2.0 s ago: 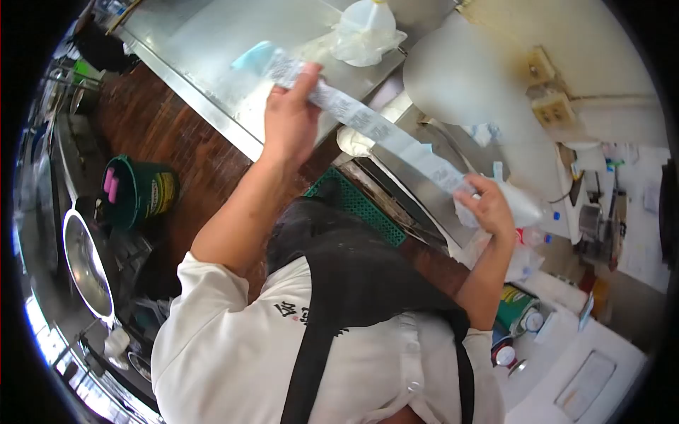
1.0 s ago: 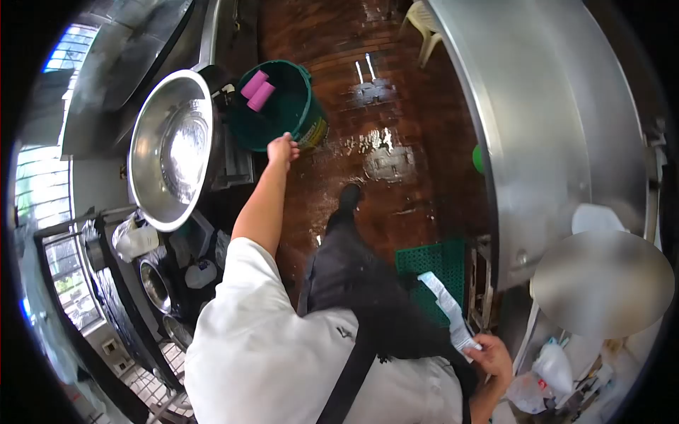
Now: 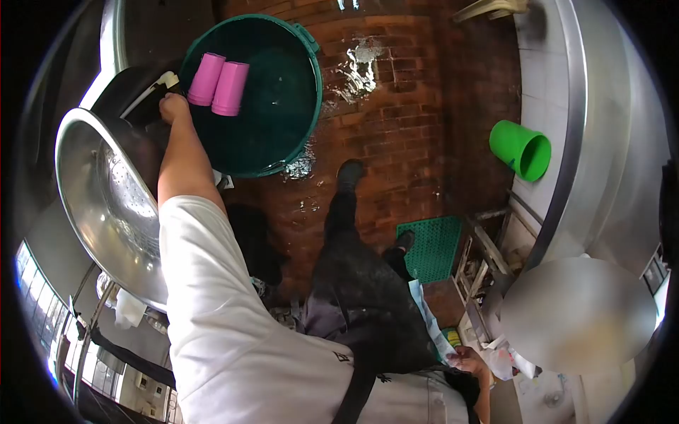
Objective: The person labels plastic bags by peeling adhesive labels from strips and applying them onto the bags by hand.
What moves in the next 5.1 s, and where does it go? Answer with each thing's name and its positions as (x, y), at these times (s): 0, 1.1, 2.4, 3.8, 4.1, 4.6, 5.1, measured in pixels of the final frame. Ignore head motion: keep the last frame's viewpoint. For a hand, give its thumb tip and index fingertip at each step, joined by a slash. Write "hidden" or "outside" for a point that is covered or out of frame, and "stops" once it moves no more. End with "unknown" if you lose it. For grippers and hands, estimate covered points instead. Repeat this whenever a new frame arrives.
strip of labels on blue backing: (430, 321) (426, 314) (467, 386) (522, 391) (521, 393) (529, 392) (529, 393)
left hand: (171, 92)/(165, 99) (166, 93)/(169, 96) (425, 314)/(418, 297) (531, 383)/(529, 382) (518, 395)/(515, 392) (530, 391)/(529, 390) (525, 392)/(526, 391)
right hand: (449, 358)/(450, 358) (441, 350)/(440, 350) (459, 394)/(457, 391) (517, 398)/(523, 397) (518, 396)/(523, 394) (520, 395)/(529, 395) (525, 396)/(527, 397)

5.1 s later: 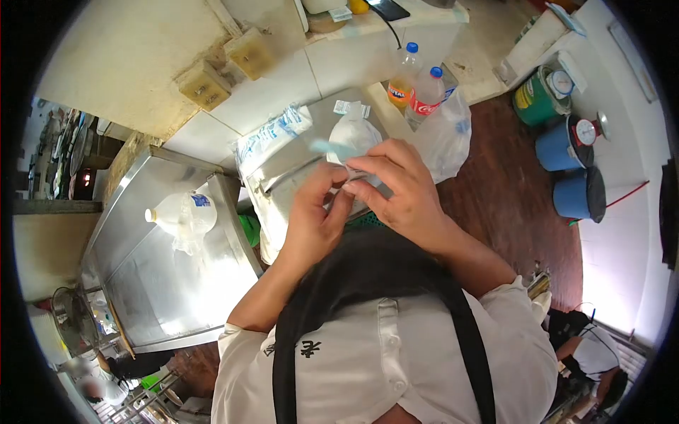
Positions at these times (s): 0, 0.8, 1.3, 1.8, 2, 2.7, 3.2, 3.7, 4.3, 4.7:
strip of labels on blue backing: (342, 164) (316, 195) (333, 159) (328, 165) (336, 165) (332, 167) (246, 153) (308, 190) (400, 159) (409, 156)
translucent plastic bag: (355, 135) (355, 135) (357, 157) (351, 152) (353, 154) (351, 154) (325, 147) (348, 197) (427, 179) (439, 149)
small white printed label: hidden (402, 156) (394, 153) hidden hidden hidden (316, 127) (381, 233) (452, 194) hidden
left hand: (350, 189)/(351, 177) (321, 188)/(326, 176) (364, 132)/(351, 121) (358, 136)/(346, 127) (366, 140)/(354, 129) (358, 139)/(349, 132) (271, 106)/(270, 110) (339, 276)/(364, 214) (434, 145)/(435, 150) (427, 131)/(428, 133)
right hand: (355, 186)/(358, 162) (412, 151)/(409, 152) (386, 148)/(390, 138) (375, 136)/(378, 129) (376, 138)/(376, 129) (371, 144)/(380, 137) (403, 157)/(400, 150) (424, 172)/(406, 157) (489, 135)/(480, 116) (467, 132)/(464, 120)

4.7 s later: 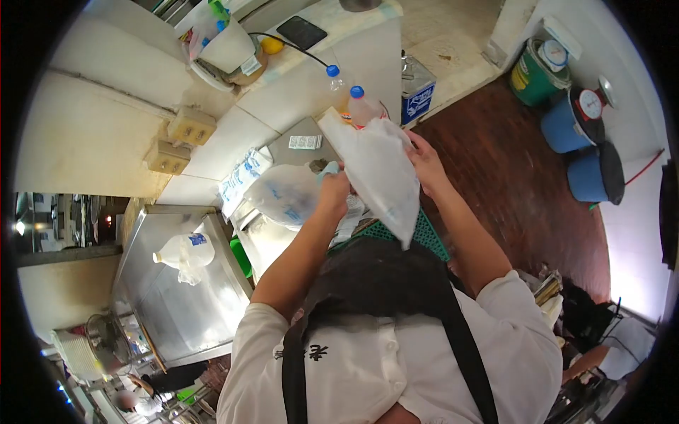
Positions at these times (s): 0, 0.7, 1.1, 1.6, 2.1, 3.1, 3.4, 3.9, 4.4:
strip of labels on blue backing: (337, 191) (346, 189) (358, 203) (324, 207) (263, 225) (254, 235) (257, 237) (258, 245) (257, 245)
translucent plastic bag: (380, 173) (380, 156) (377, 166) stops
left hand: (352, 162)/(357, 162) (368, 177)/(357, 170) (378, 187)/(367, 173) (319, 185)/(349, 181) (259, 213)/(271, 213) (255, 229)/(264, 215) (261, 234)/(270, 220) stops
right hand: (405, 149)/(403, 135) (410, 170)/(418, 136) (398, 186)/(401, 166) (345, 219)/(346, 207) (279, 236)/(274, 222) (271, 245)/(265, 239) (271, 251)/(269, 247) (273, 252)/(271, 250) (274, 255)/(268, 253)

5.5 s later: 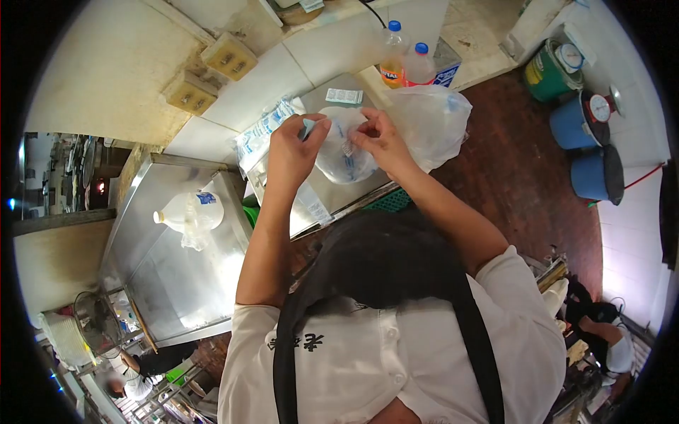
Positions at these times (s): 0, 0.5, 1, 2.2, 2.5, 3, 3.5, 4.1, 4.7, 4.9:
strip of labels on blue backing: (308, 180) (317, 178) (319, 181) (311, 168) (151, 222) (200, 298) (361, 148) (414, 107) (391, 185) (390, 177)
translucent plastic bag: (343, 146) (346, 143) (344, 144) (342, 142) (280, 134) (325, 211) (387, 127) (439, 140) (426, 129) (431, 123)
small white printed label: (351, 142) (352, 143) hidden hidden (277, 139) (318, 167) (350, 190) hidden hidden hidden
left hand: (327, 123)/(320, 120) (330, 119)/(324, 118) (330, 117)/(326, 117) (296, 118)/(295, 118) (162, 189)/(163, 173) (238, 349)/(253, 326) (377, 120)/(382, 115) (432, 114)/(433, 116) (403, 143)/(394, 143) (407, 136)/(395, 131)
right hand: (353, 134)/(362, 116) (361, 130)/(375, 109) (349, 136)/(368, 110) (388, 152)/(399, 135) (384, 143)/(368, 147) (381, 155)/(359, 136) (465, 112)/(454, 83) (464, 115)/(458, 109) (441, 135)/(440, 135) (459, 131)/(460, 113)

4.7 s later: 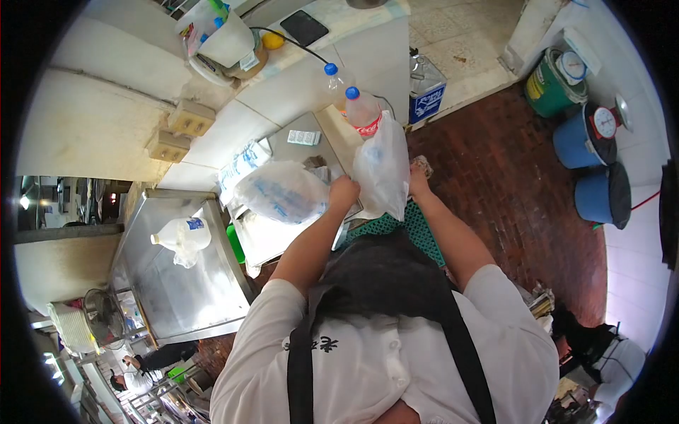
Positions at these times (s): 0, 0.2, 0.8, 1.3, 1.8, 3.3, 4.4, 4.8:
strip of labels on blue backing: (342, 225) (336, 219) (353, 211) (355, 180) (338, 200) (222, 229) (226, 233) (227, 235)
translucent plastic bag: (382, 167) (379, 165) (378, 167) (378, 168) (377, 171) (359, 175) stops
left hand: (355, 184)/(348, 183) (353, 180)/(344, 174) (368, 194)/(369, 183) (368, 180)/(360, 160) (347, 196)/(349, 194) (229, 234)/(233, 223) (224, 227)/(230, 219) (229, 231)/(234, 224)
right hand: (398, 172)/(400, 172) (408, 172)/(412, 151) (390, 193)/(394, 160) (376, 188)/(383, 151) (397, 191)/(393, 165) (241, 248)/(234, 240) (239, 247)/(232, 240) (242, 252)/(238, 248)

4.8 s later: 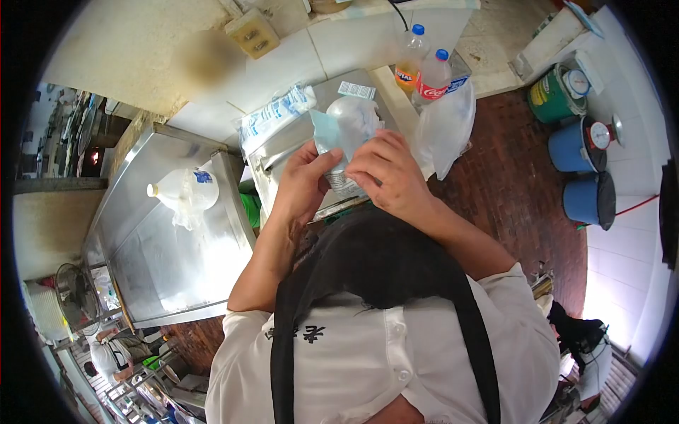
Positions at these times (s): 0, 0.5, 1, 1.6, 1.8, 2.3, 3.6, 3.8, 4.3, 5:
strip of labels on blue backing: (333, 154) (330, 154) (296, 149) (330, 156) (329, 154) (328, 153) (328, 158) (324, 144) (145, 227) hidden
translucent plastic bag: (354, 120) (354, 120) (354, 120) (356, 137) (357, 137) (352, 135) (356, 136) (353, 127) (316, 162) (423, 154)
small white printed label: hidden hidden (372, 152) (370, 136) (365, 137) hidden hidden hidden hidden (456, 187)
left hand: (335, 149)/(342, 141) (332, 150)/(337, 144) (284, 107)/(279, 94) (354, 105)/(344, 107) (354, 105)/(345, 107) (351, 103)/(344, 105) (347, 107)/(340, 104) (328, 84)/(322, 88) (252, 269)/(258, 259) (427, 118)/(431, 117)
right hand: (354, 177)/(354, 170) (360, 177)/(358, 172) (383, 153)/(388, 152) (370, 131)/(382, 111) (375, 120)/(387, 110) (351, 140)/(375, 105) (383, 131)/(395, 113) (391, 133)/(398, 118) (397, 142)/(377, 140) (489, 102)/(477, 91)

